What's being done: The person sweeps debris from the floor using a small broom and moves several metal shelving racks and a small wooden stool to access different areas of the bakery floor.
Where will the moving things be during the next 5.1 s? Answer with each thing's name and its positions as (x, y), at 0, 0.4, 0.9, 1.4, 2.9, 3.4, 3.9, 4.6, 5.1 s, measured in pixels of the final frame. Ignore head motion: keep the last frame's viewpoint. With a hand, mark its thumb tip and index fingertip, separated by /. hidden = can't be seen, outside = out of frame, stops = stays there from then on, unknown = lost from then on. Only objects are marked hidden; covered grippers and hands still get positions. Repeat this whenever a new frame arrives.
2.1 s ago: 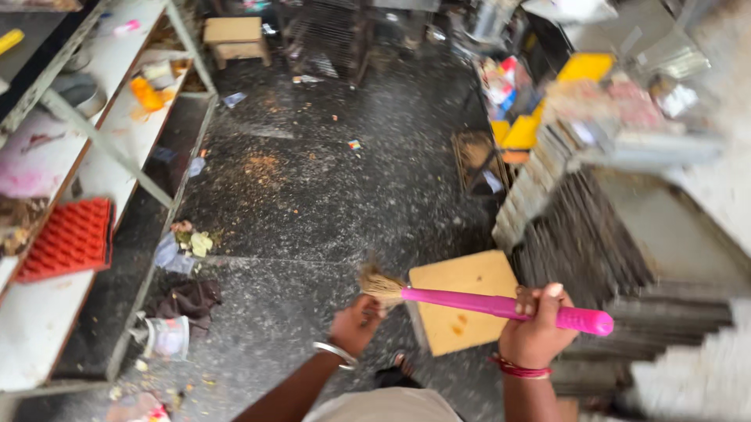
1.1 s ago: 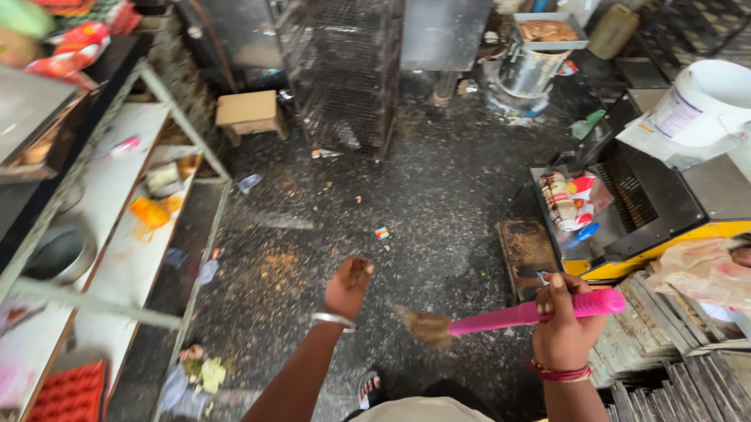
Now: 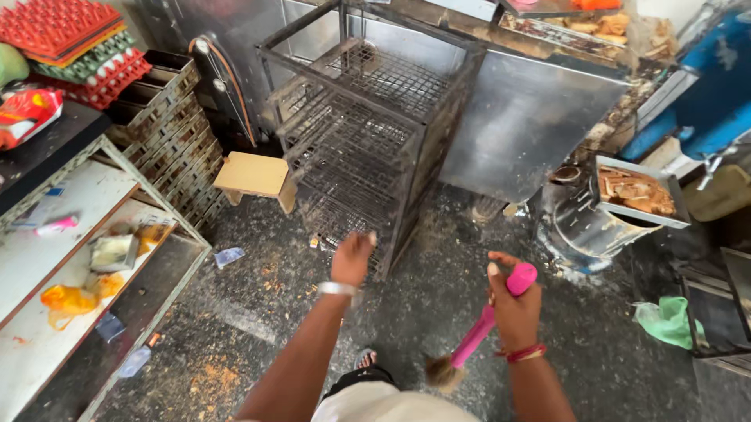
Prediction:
small broom with pink handle: (479, 331) (473, 215) (513, 212) (548, 206) outside outside outside hidden hidden
metal rack with wire mesh shelves: (364, 135) (375, 113) (418, 144) (432, 181) outside hidden hidden hidden hidden
left hand: (373, 238)/(370, 241) (394, 103)/(370, 106) (455, 138)/(422, 153) (444, 197)/(405, 236) outside unknown
right hand: (492, 270)/(492, 259) (477, 175)/(471, 172) (508, 168)/(504, 147) (524, 159)/(512, 143) outside outside unknown

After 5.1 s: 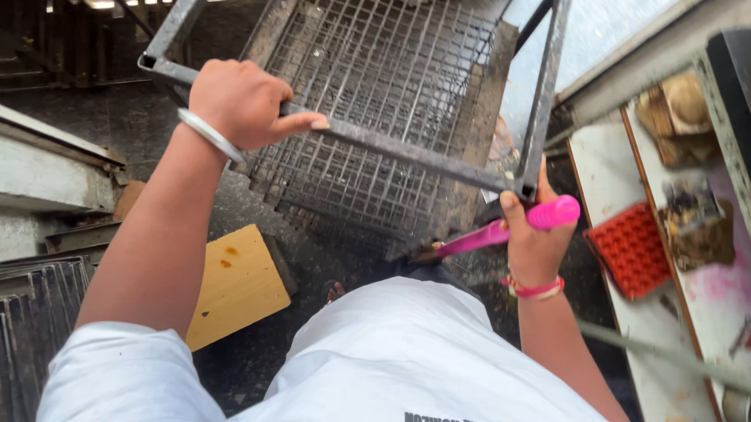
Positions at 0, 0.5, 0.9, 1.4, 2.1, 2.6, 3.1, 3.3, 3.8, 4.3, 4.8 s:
small broom with pink handle: (493, 233) (521, 103) (469, 91) (451, 88) (518, 3) (544, 28) outside (512, 0) outside outside outside
metal rack with wire mesh shelves: (375, 111) (403, 36) (349, 49) (311, 92) (369, 31) outside outside outside outside outside outside
left hand: (321, 124)/(265, 115) (299, 25)/(251, 15) (233, 5)/(195, 10) (211, 64)/(165, 95) (431, 70)/(397, 89) outside/(489, 1) outside outside outside outside outside
right hand: (503, 193)/(535, 154) (506, 74)/(546, 24) (446, 58)/outside (420, 52)/outside outside outside outside outside outside outside outside

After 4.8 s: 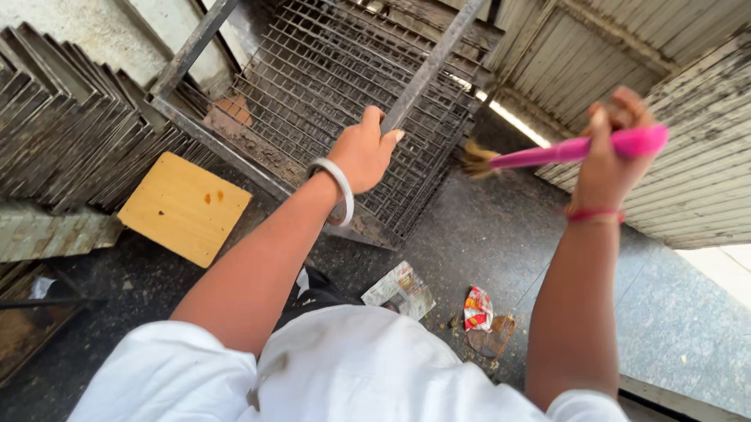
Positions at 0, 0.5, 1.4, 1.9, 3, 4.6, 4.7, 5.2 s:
small broom with pink handle: (557, 152) (500, 252) (395, 136) (268, 6) outside outside outside (212, 11)
metal rack with wire mesh shelves: (352, 111) (348, 75) (236, 7) outside outside outside outside outside
left hand: (398, 134)/(381, 127) (426, 87)/(410, 62) outside (266, 19)/outside outside outside outside (221, 7)/outside
right hand: (595, 115)/(618, 95) (537, 205)/(549, 188) (415, 94)/(417, 89) outside outside unknown

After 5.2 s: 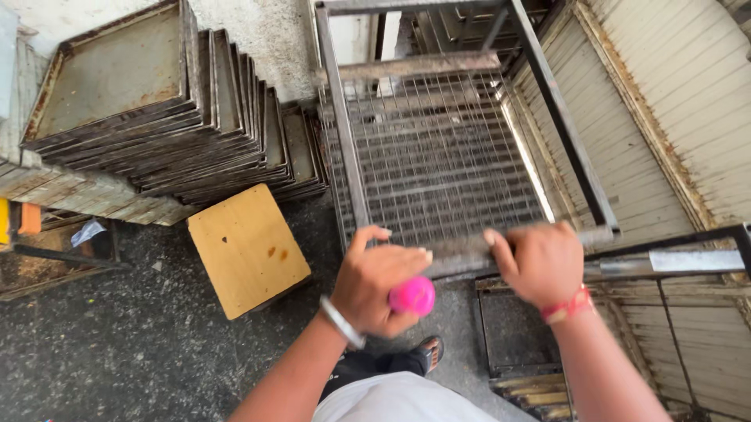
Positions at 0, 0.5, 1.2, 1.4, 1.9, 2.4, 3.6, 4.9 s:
small broom with pink handle: (408, 299) (480, 261) (551, 70) (566, 34) outside outside (580, 41) outside
metal rack with wire mesh shelves: (440, 152) (499, 141) (543, 44) (549, 25) outside outside outside outside
empty metal rack with side rails: (628, 334) (628, 334) (628, 334) hidden hidden hidden outside outside
left hand: (421, 302)/(429, 261) (484, 268)/(495, 238) (577, 47)/(581, 37) (589, 7)/outside outside outside (593, 37)/(597, 34) outside
right hand: (488, 235)/(505, 250) (558, 219)/(567, 228) (620, 31)/(628, 50) outside/(636, 19) outside outside (736, 239)/(732, 266) outside

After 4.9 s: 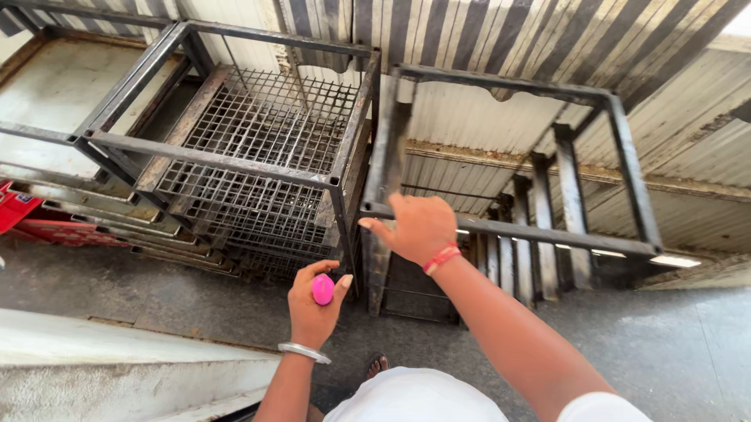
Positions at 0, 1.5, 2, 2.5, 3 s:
small broom with pink handle: (322, 291) outside outside outside hidden
left hand: (350, 279)/(336, 271) outside outside outside unknown
right hand: (363, 223)/(402, 218) outside outside outside unknown

